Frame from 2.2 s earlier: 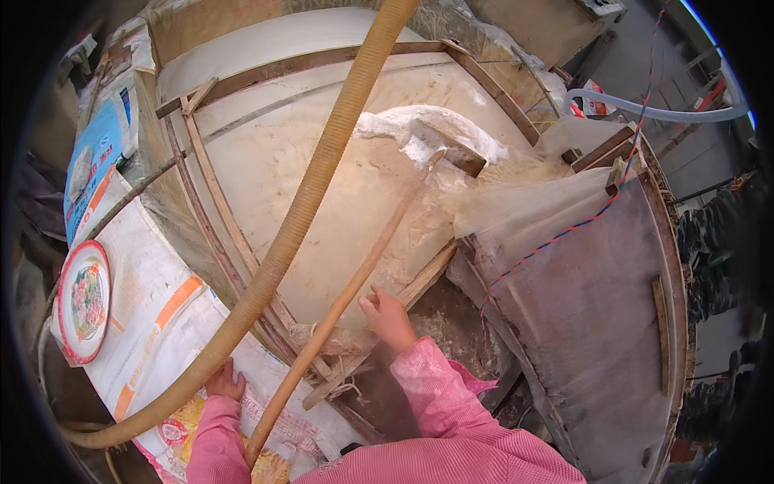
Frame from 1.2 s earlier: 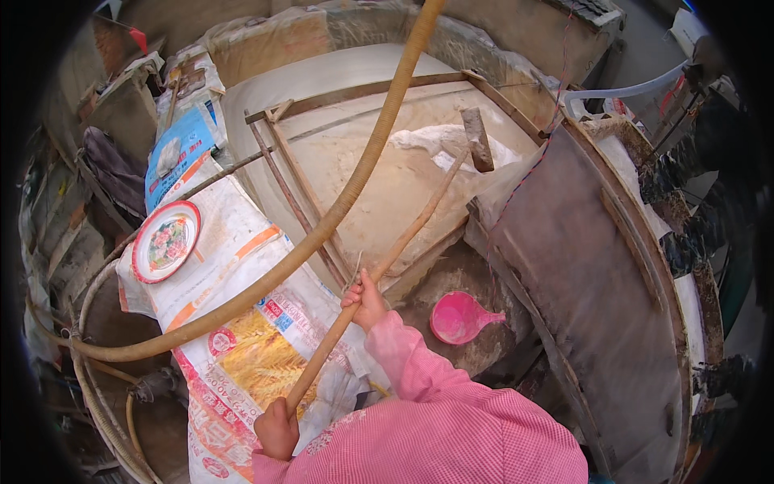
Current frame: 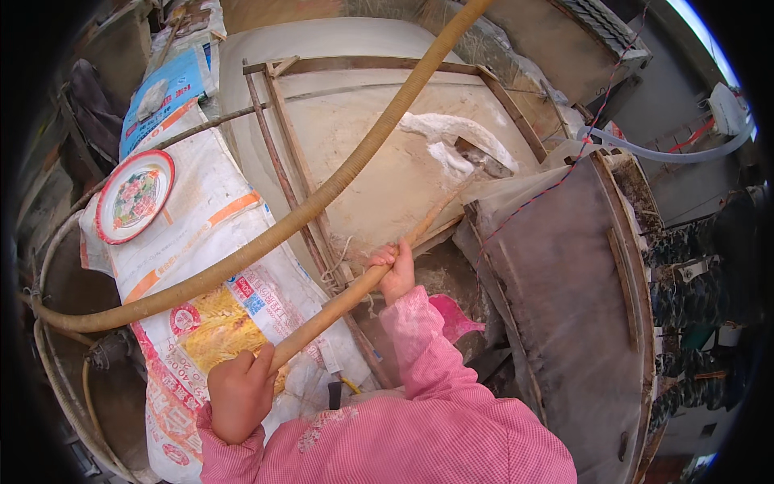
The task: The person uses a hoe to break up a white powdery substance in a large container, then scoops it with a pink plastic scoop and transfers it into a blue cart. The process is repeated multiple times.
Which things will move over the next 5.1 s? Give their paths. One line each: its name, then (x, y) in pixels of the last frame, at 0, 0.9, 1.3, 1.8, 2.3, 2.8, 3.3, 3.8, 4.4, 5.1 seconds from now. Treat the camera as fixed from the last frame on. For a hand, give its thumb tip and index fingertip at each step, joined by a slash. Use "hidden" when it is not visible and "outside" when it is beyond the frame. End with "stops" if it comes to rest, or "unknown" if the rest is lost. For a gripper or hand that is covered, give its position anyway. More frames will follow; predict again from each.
long wooden-handled hoe: (411, 238) (398, 242) (425, 238) (423, 234) (409, 235) (381, 277) (440, 229) (445, 199) (391, 264) (451, 195)
left hand: (273, 376)/(269, 348) (239, 403)/(233, 369) (292, 364)/(297, 337) (291, 363)/(296, 332) (265, 380)/(263, 348) (255, 425)/(242, 410) (351, 353)/(336, 347) (390, 253)/(386, 233) (228, 450)/(212, 421) (325, 406)/(313, 378)
right hand: (400, 237)/(393, 247) (372, 243)/(368, 257) (411, 229)/(408, 241) (405, 227)/(403, 238) (392, 224)/(388, 234) (347, 281)/(343, 290) (424, 233)/(421, 239) (456, 191)/(457, 181) (344, 276)/(349, 265) (425, 186)/(436, 182)

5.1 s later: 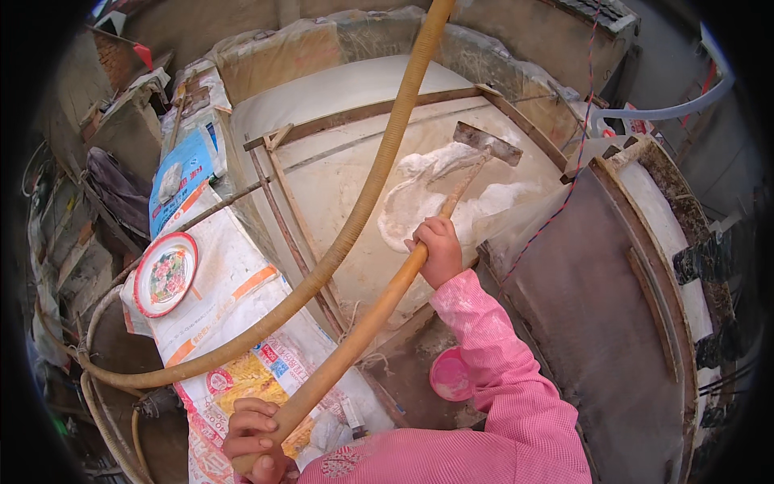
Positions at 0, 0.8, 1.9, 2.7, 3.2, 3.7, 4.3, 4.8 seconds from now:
long wooden-handled hoe: (411, 266) (393, 286) (419, 257) (342, 338) (321, 355) (463, 220) (375, 358) (352, 384)
left hand: (273, 466)/(269, 445) (329, 399)/(327, 403) (245, 438)/(254, 427) (188, 456)/(197, 459) unknown
right hand: (410, 246)/(419, 241) (388, 276)/(397, 257) (444, 224)/(440, 218) (372, 302)/(372, 293) (298, 364)/(298, 360) (452, 213)/(462, 192) (376, 318)/(388, 294) (342, 367)/(337, 360)

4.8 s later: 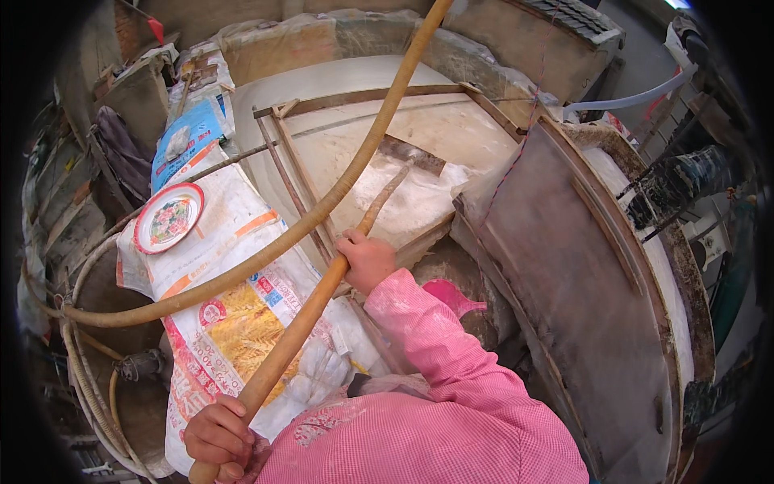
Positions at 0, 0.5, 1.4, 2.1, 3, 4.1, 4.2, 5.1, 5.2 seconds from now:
long wooden-handled hoe: (364, 226) (406, 226) (417, 204) (400, 196) (397, 213) (386, 203) (389, 207) (327, 226) (336, 211)
left hand: (245, 477)/(234, 461) (355, 311)/(350, 304) (337, 321)/(327, 319) (340, 274)/(334, 266) (281, 374)/(268, 371) (299, 242)/(305, 241) (298, 255)/(304, 262) unknown
right hand: (344, 259)/(341, 248) (413, 221)/(410, 210) (404, 219)/(401, 223) (380, 211)/(383, 219) (383, 228)/(382, 232) (392, 202)/(402, 195) (392, 203)/(402, 198) (263, 273)/(271, 269) (325, 214)/(334, 211)

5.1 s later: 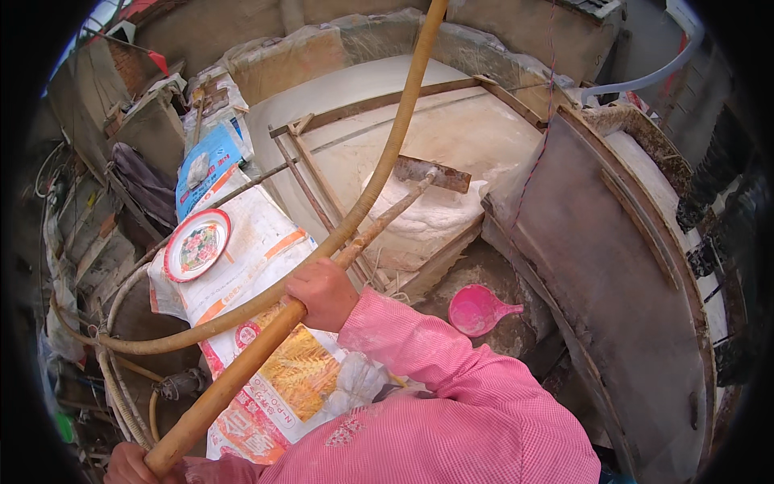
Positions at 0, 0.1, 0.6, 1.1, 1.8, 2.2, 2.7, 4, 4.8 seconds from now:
long wooden-handled hoe: (348, 254) (355, 237) (411, 221) (323, 325) (423, 237) (317, 309) (341, 298) (355, 301) (415, 218)
right hand: (291, 301)/(298, 297) (348, 236)/(357, 232) (405, 215)/(416, 212) (316, 301)/(324, 296) (406, 221)/(413, 219) (322, 293)/(326, 287) (287, 342)/(294, 339) (314, 354)/(313, 351) (426, 208)/(433, 206)

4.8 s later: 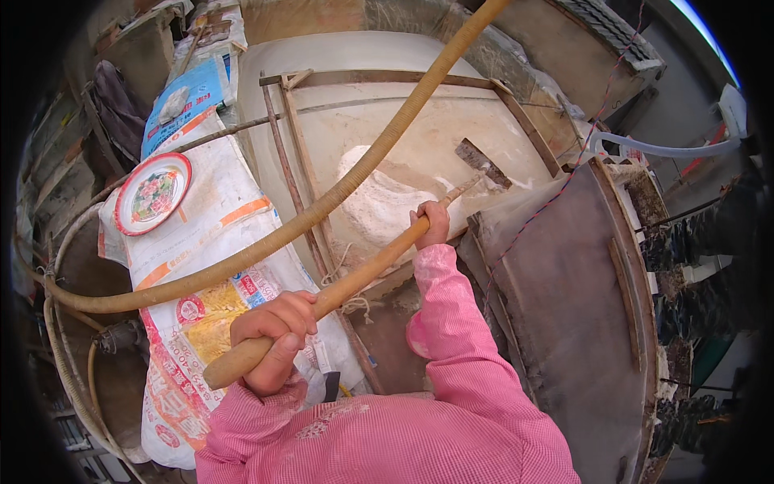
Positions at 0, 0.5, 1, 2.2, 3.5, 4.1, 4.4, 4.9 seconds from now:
long wooden-handled hoe: (406, 238) (237, 320) (250, 332) (253, 401) (285, 405) (330, 356) (327, 373) (412, 277)
right hand: (413, 215)/(422, 216) (255, 273)/(266, 275) (249, 319)/(250, 319) (252, 340)/(255, 342) (279, 335)/(286, 335) (273, 351)/(275, 349) (268, 385)/(270, 384) (382, 226)/(396, 225)

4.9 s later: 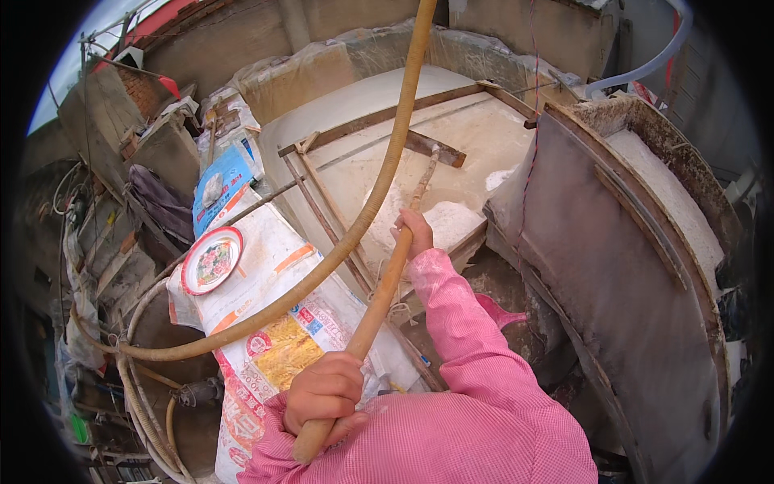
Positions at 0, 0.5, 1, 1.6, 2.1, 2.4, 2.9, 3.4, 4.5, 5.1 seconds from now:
long wooden-handled hoe: (400, 252) (334, 338) (365, 417) (363, 405) (354, 387) (350, 385) (346, 387) (349, 392) (345, 402) (341, 406)
left hand: (368, 418)/(348, 412) outside (311, 447)/(316, 449) (316, 442)/(315, 444) (309, 434)/(311, 436) (314, 430)/(313, 436) (304, 422)/(308, 431) (312, 431)/(319, 432) (319, 442)/(325, 443) (319, 451)/(323, 451)
right hand: (391, 232)/(401, 227) (338, 311)/(338, 291) (514, 398)/(532, 377) (516, 431)/(532, 418) (491, 426)/(504, 409) (491, 426)/(503, 410) (489, 427)/(504, 409) (493, 428)/(509, 409) (493, 422)/(514, 402) (533, 425)/(569, 411)

